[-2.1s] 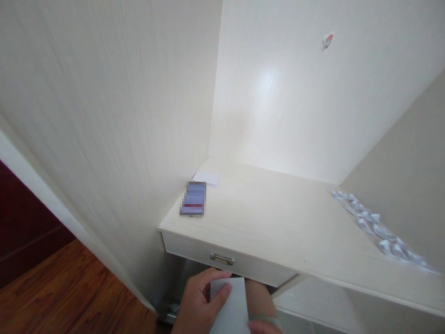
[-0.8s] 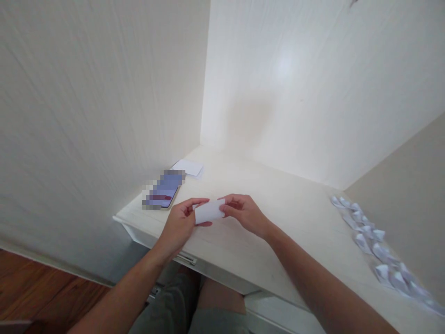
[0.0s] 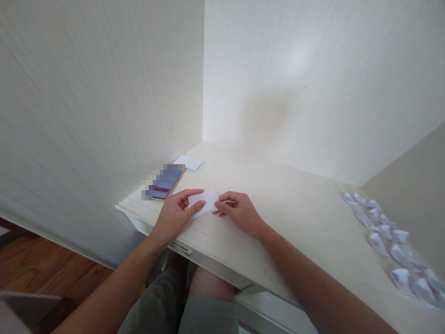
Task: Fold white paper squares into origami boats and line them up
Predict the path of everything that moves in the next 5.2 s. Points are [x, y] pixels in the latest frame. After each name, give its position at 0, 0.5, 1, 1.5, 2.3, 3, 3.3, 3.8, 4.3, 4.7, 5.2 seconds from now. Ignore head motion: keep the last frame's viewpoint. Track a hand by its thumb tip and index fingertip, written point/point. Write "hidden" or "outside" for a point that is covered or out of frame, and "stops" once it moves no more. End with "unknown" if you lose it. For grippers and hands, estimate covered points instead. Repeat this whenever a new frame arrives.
white paper square: [204, 203] [208, 201] [213, 198] [210, 194] [211, 197] [202, 202] [210, 204] [215, 210] stops
left hand: [207, 202]/[205, 192] [207, 203]/[201, 185] [209, 196]/[196, 179] [202, 191]/[196, 184] [203, 190]/[196, 182] [201, 190]/[196, 183] [207, 196]/[206, 191] [217, 203]/[215, 200] [214, 201]/[214, 188] [214, 201]/[212, 193] [214, 200]/[212, 194]
right hand: [213, 203]/[215, 204] [215, 200]/[222, 199] [218, 193]/[222, 197] [227, 188]/[228, 192] [225, 201]/[218, 188] [215, 206]/[212, 206] [217, 201]/[219, 206] [217, 204]/[222, 199] [221, 198]/[222, 196] stops

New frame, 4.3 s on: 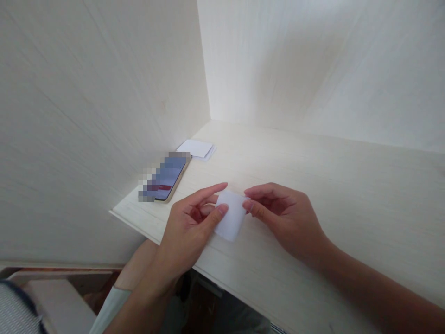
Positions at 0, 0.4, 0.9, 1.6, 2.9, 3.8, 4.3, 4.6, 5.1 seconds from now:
white paper square: [230, 215] [231, 219] [232, 220] [232, 221] [232, 221] [231, 226] [230, 223] [232, 223] [230, 219]
left hand: [230, 204]/[229, 184] [230, 204]/[227, 193] [230, 203]/[227, 193] [229, 201]/[226, 194] [228, 203]/[223, 199] [229, 205]/[226, 200] [226, 204]/[223, 200] [226, 203]/[224, 199] [224, 201]/[220, 197]
right hand: [242, 202]/[243, 197] [241, 203]/[245, 198] [239, 206]/[244, 197] [239, 206]/[243, 199] [240, 201]/[241, 192] [239, 206]/[234, 192] [236, 214]/[231, 201] [236, 218]/[231, 213] [238, 225]/[241, 231]

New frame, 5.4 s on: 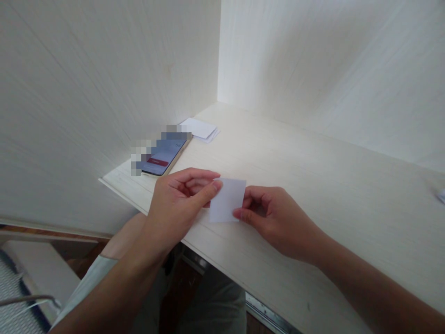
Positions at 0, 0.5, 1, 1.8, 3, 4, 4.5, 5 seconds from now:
white paper square: [227, 200] [225, 198] [223, 192] [230, 198] [224, 199] [215, 204] [218, 202] [223, 198]
left hand: [223, 181]/[218, 177] [221, 178]/[217, 174] [216, 174]/[211, 168] [228, 184]/[223, 175] [214, 170]/[207, 154] [234, 199]/[228, 178] [232, 189]/[232, 192] [244, 212]/[240, 184]
right hand: [232, 211]/[238, 216] [234, 213]/[237, 216] [235, 208]/[229, 200] [241, 195]/[244, 203] [237, 196]/[243, 208] [237, 213]/[226, 220] [236, 207]/[231, 212] [239, 202]/[236, 203]

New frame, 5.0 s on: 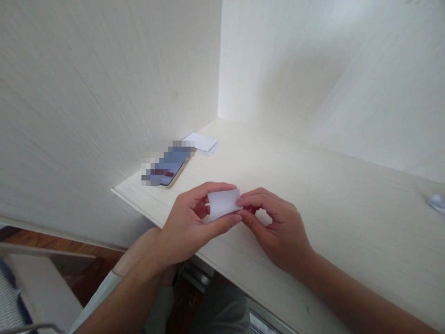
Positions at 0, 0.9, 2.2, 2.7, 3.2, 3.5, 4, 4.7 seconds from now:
white paper square: [224, 204] [222, 207] [231, 214] [231, 215] [232, 216] [230, 216] [225, 221] [210, 236]
left hand: [243, 216]/[238, 191] [235, 206]/[237, 198] [234, 205]/[237, 203] [228, 209]/[233, 203] [227, 210]/[231, 205] [225, 208]/[230, 204] [228, 208]/[230, 206] [229, 221]/[224, 220]
right hand: [238, 208]/[236, 208] [236, 209]/[239, 215] [236, 211]/[245, 212] [236, 215]/[245, 214] [235, 217]/[245, 215] [234, 220]/[244, 222] [232, 226]/[240, 227] [231, 243]/[228, 251]

